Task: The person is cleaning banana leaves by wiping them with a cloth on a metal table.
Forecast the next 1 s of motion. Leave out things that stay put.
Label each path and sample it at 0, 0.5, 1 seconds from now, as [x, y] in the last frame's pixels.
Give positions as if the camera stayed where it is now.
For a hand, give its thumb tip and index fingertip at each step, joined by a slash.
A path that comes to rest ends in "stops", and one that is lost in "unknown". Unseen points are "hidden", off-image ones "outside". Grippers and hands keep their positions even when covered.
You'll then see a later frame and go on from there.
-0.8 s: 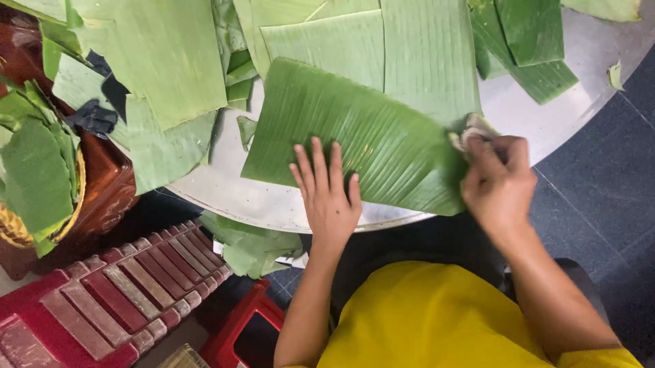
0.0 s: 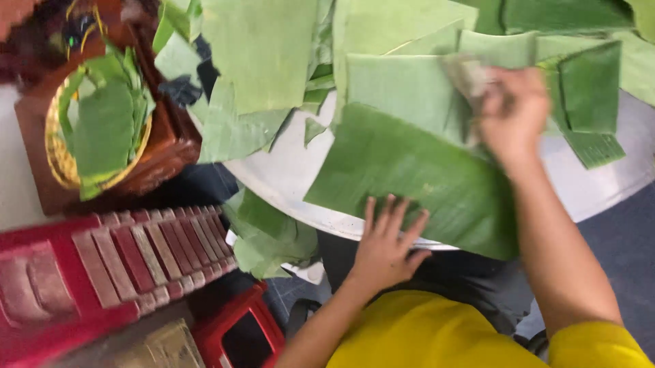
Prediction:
dark green banana leaf: [414, 182] [411, 203] [387, 216]
beige wiping cloth: [473, 87] [527, 104] [520, 108]
left hand: [433, 255]/[430, 214] [365, 239]/[369, 238] [371, 254]/[385, 236]
right hand: [492, 97]/[483, 79] [554, 108]/[552, 93] [523, 122]/[518, 136]

